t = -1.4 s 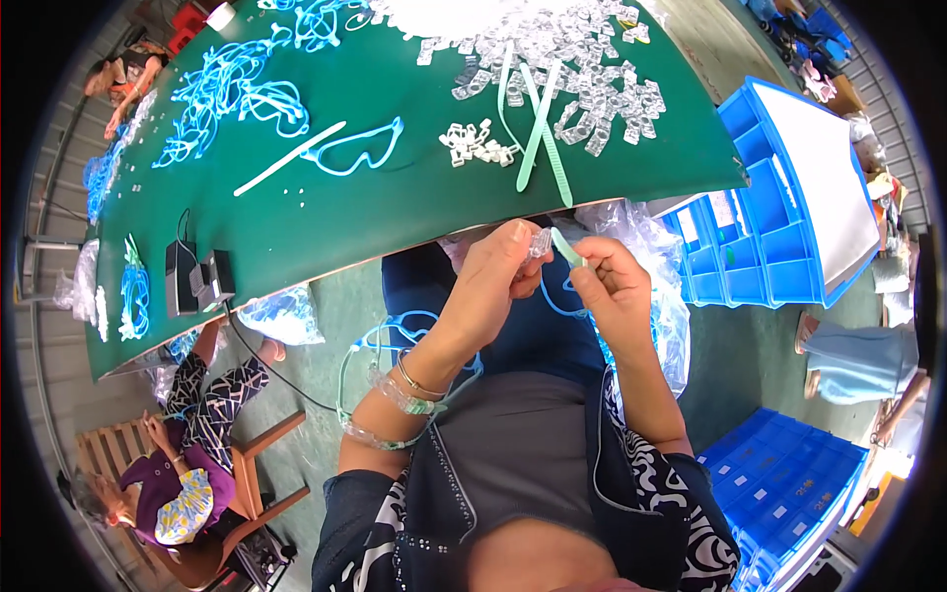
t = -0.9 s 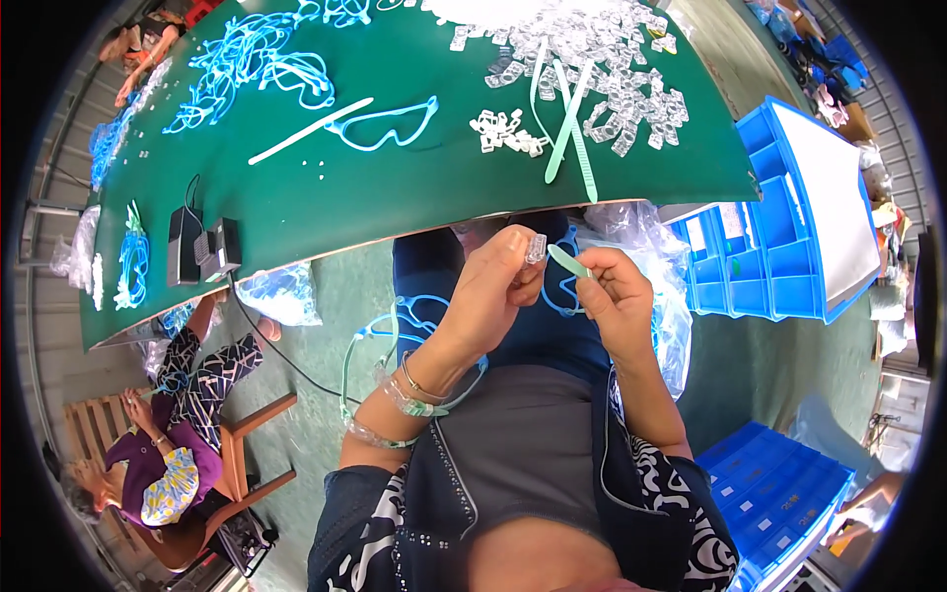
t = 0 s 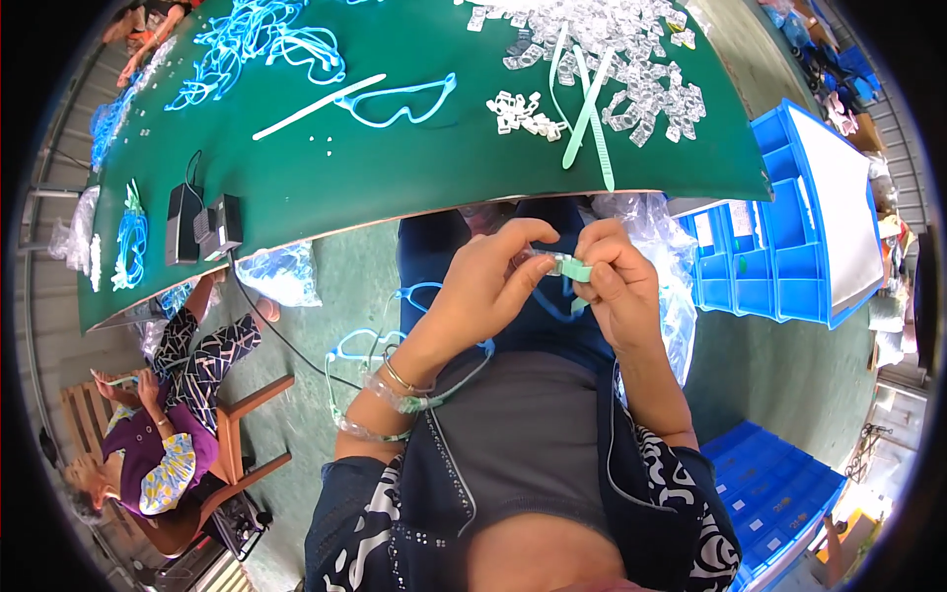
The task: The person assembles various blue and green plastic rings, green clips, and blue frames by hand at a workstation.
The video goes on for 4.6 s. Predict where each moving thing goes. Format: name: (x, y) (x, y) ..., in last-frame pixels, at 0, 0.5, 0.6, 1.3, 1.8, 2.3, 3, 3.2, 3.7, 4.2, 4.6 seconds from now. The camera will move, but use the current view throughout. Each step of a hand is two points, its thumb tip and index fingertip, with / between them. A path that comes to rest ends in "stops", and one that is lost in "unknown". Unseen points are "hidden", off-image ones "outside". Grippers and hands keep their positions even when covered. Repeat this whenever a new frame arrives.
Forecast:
blue goggle frame: (556, 308) (543, 302) (543, 297) (540, 259) (537, 232) (542, 293) (535, 291) (520, 286) (441, 268) (458, 293) (475, 264)
mint green strap: (576, 269) (563, 273) (560, 276) (556, 282) (540, 273) (531, 278) (449, 278) (441, 278) (425, 313) (455, 316) (475, 289)
mint green strap: (320, 105) (320, 105) (320, 105) (320, 105) (320, 105) (320, 105) (320, 105) (320, 105) (320, 105) (323, 107) (437, 71)
clear plastic buckle: (553, 265) (540, 275) (536, 280) (539, 283) (517, 280) (505, 284) (367, 263) hidden hidden hidden hidden
clear plastic buckle: hidden hidden hidden hidden hidden hidden (321, 258) (343, 234) (365, 247) (406, 256) (405, 249)
left hand: (551, 259)/(549, 248) (540, 264)/(547, 268) (540, 268)/(541, 275) (539, 284)/(544, 293) (544, 275)/(539, 255) (536, 292)/(529, 272) (346, 247)/(351, 235) (369, 255)/(378, 232) (395, 266)/(398, 235) (425, 264)/(447, 248) (433, 253)/(448, 230)
right hand: (592, 266)/(585, 268) (548, 288)/(551, 262) (549, 290)/(554, 266) (541, 292)/(548, 266) (559, 268)/(567, 264) (562, 268)/(558, 274) (519, 300)/(518, 287) (496, 292)/(502, 279) (346, 112)/(338, 106) (371, 73)/(368, 67) (479, 80)/(437, 51)

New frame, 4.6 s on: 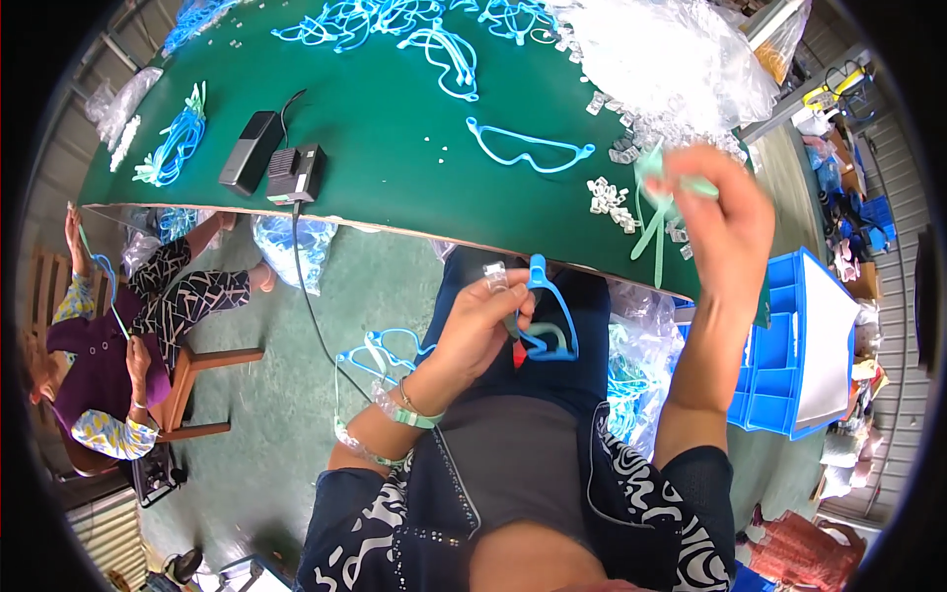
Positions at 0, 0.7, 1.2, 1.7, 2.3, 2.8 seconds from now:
blue goggle frame: (552, 311) (572, 291) (561, 296) (560, 319) (597, 372) (612, 387)
mint green strap: (545, 332) (538, 300) (532, 276) (550, 303) (572, 341) hidden
mint green strap: (673, 181) (562, 329) (580, 336) (572, 390) (594, 406) (608, 388)
clear plastic buckle: (496, 275) (542, 295) (545, 312) (570, 356) (590, 379) (621, 352)
left hand: (523, 289)/(537, 275) (568, 310)/(567, 294) (565, 318)/(568, 301) (573, 355)/(591, 339) (598, 386)/(602, 373) (635, 375)/(630, 376)
right hand: (678, 194)/(664, 161) (567, 325)/(568, 311) (584, 320)/(575, 318) (591, 350)/(579, 349) (627, 380)/(617, 373) (644, 363)/(638, 363)

